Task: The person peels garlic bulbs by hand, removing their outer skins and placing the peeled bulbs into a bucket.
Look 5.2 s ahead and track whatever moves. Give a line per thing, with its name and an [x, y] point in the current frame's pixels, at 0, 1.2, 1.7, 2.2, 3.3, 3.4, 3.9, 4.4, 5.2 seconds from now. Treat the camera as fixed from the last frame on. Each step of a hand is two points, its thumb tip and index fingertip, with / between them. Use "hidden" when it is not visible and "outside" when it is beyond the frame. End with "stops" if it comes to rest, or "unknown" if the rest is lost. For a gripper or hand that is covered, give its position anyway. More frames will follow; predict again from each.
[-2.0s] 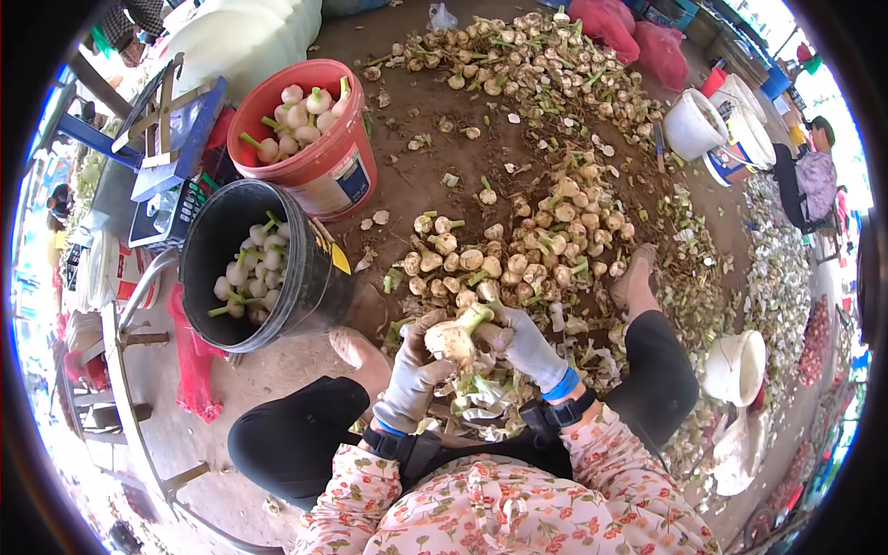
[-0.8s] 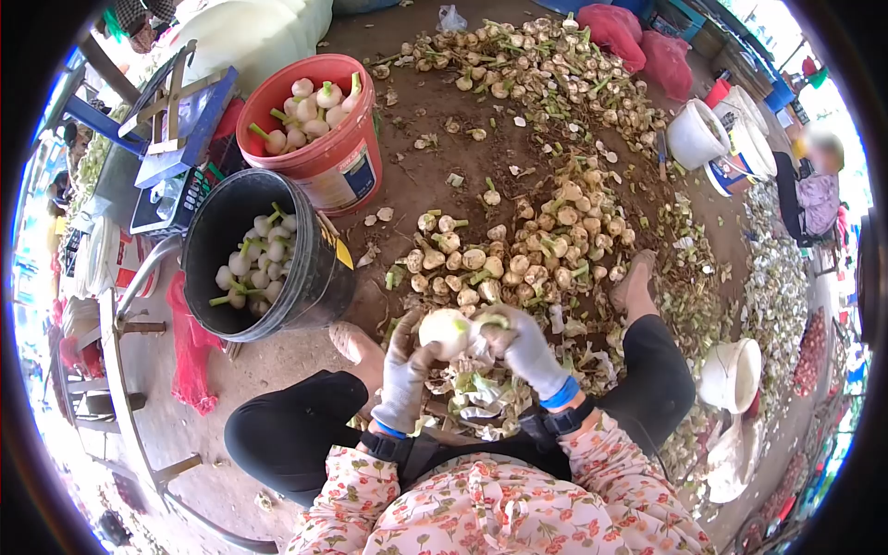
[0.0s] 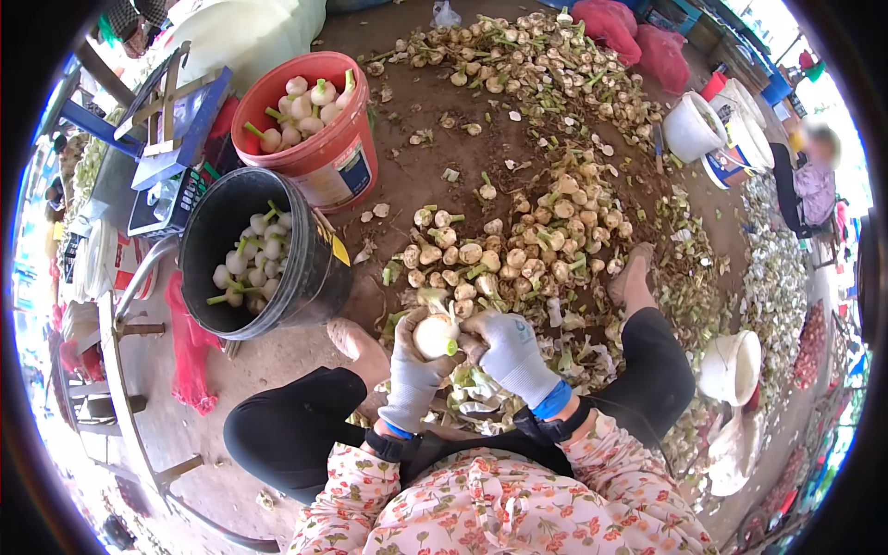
large garlic bulb with green stem: [436, 336] [449, 323] [439, 342] [310, 129] [324, 84] stops
left hand: [464, 354]/[426, 311] [432, 342]/[437, 319] [414, 316]/[445, 321] [285, 186]/[322, 172] [465, 357]/[453, 314] [465, 362]/[456, 321] [464, 365]/[454, 324] [473, 368]/[461, 331] [448, 348]/[442, 326]
right hand: [464, 342]/[469, 332] [470, 348]/[469, 344] [516, 382]/[513, 369] [488, 330]/[481, 318] [454, 322]/[455, 317] [455, 328]/[456, 324] [474, 333]/[465, 325] [467, 335]/[463, 331] [482, 338]/[477, 330]

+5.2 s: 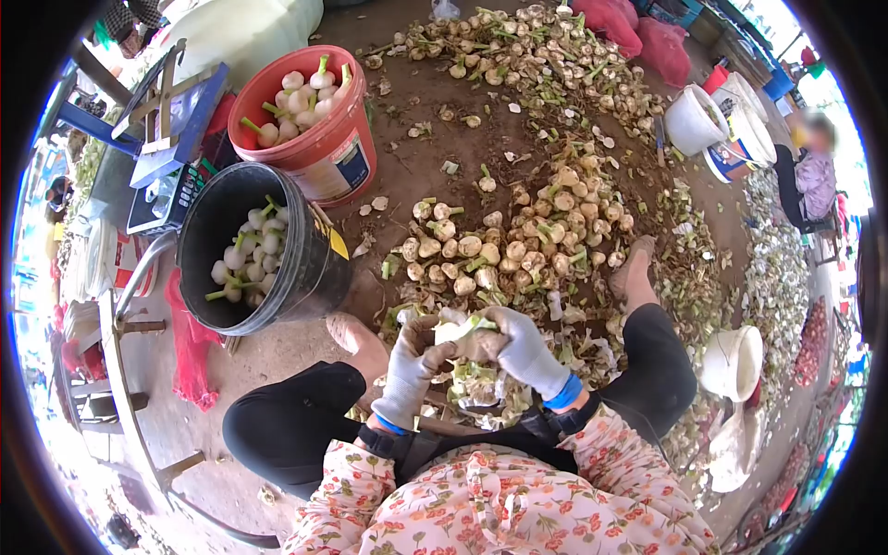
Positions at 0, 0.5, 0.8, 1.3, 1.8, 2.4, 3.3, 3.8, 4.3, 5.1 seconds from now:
garlic bulb with green stem: [452, 333] [435, 338] [439, 340] [433, 339] [412, 352] [412, 345] [184, 263] hidden hidden hidden
left hand: [445, 341]/[440, 320] [446, 356]/[436, 320] [459, 353]/[433, 320] [438, 348]/[439, 333] [399, 337]/[423, 327] [395, 335]/[415, 329] [390, 320]/[399, 313] [489, 366]/[488, 350] [483, 372]/[483, 362] [484, 373]/[484, 361]
right hand: [480, 332]/[474, 324] [490, 329]/[489, 316] [460, 345]/[464, 329] [473, 332]/[471, 339] [456, 377]/[446, 327] [463, 362]/[457, 363] [507, 315]/[458, 304] [498, 332]/[457, 331] [492, 341]/[452, 332] [496, 338]/[447, 338]

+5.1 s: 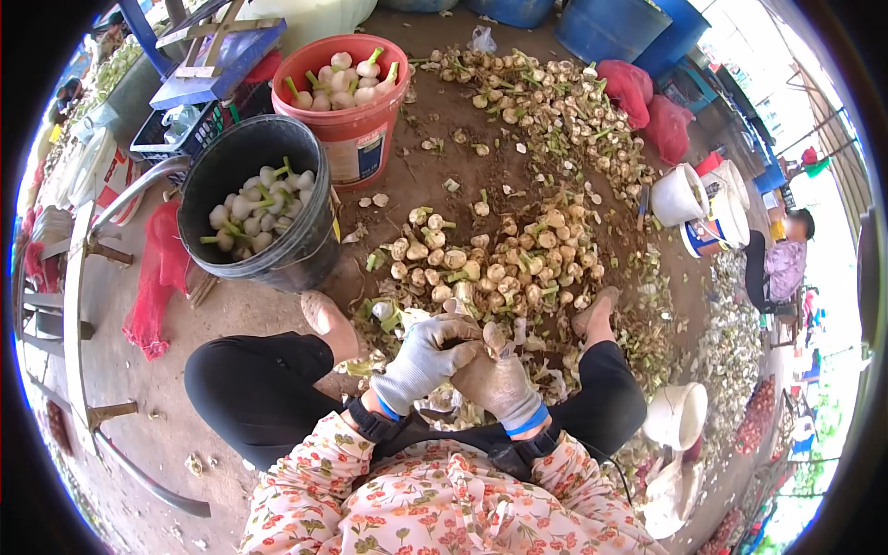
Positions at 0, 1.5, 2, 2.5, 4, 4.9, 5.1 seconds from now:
garlic bulb with green stem: hidden hidden hidden hidden [482, 336] [462, 323] [451, 331]
bunch of garlic skins: [447, 402] hidden [421, 362] [543, 374] hidden hidden hidden
left hand: [477, 352]/[477, 343] [484, 359]/[489, 348] [386, 300]/[380, 283] [408, 308]/[407, 299] [484, 361]/[487, 313] [466, 331]/[454, 307] [455, 337]/[459, 322]
right hand: [495, 321]/[447, 316] [486, 375]/[475, 346] [400, 330]/[395, 311] [489, 404]/[490, 404] [495, 325]/[493, 318] [493, 340]/[486, 341] [498, 339]/[491, 340]

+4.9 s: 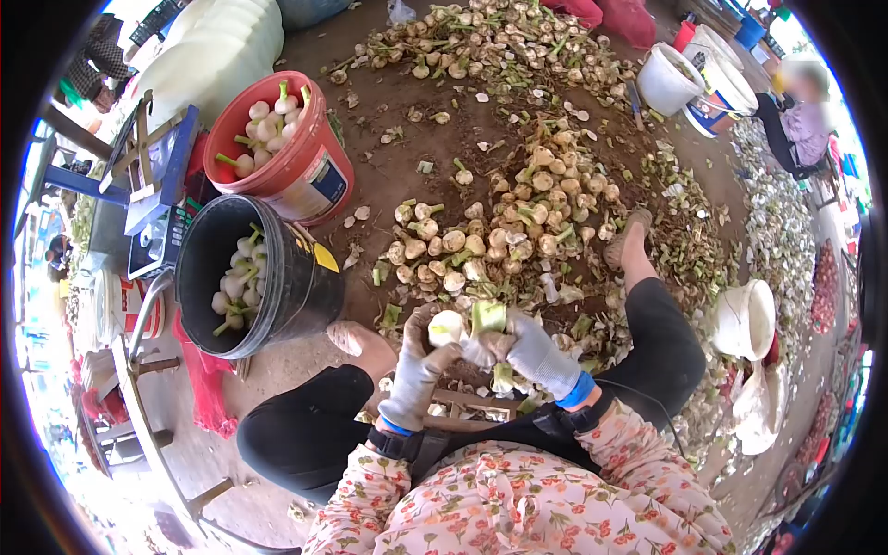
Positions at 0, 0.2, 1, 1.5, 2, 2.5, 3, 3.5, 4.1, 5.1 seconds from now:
garlic bulb with green stem: [447, 329] [436, 343] [434, 332] [218, 254] hidden hidden hidden hidden hidden hidden
garlic bulb with green stem: hidden hidden hidden [518, 246] [455, 295] [439, 318] [451, 309] [433, 332] [471, 381] hidden
left hand: [448, 339]/[437, 312] [440, 349]/[446, 326] [408, 324]/[431, 321] [298, 276]/[325, 266] [459, 316]/[431, 278] [438, 324]/[437, 295] [431, 319]/[441, 301] [451, 347]/[433, 310] [409, 330]/[442, 314] [405, 313]/[423, 335]
right hand: [486, 336]/[480, 339] [490, 333]/[483, 337] [444, 368]/[443, 364] [520, 271]/[514, 257] [475, 276]/[473, 275] [458, 311]/[457, 299] [471, 309]/[469, 291] [466, 344]/[459, 340] [514, 323]/[490, 321] [543, 378]/[542, 372]

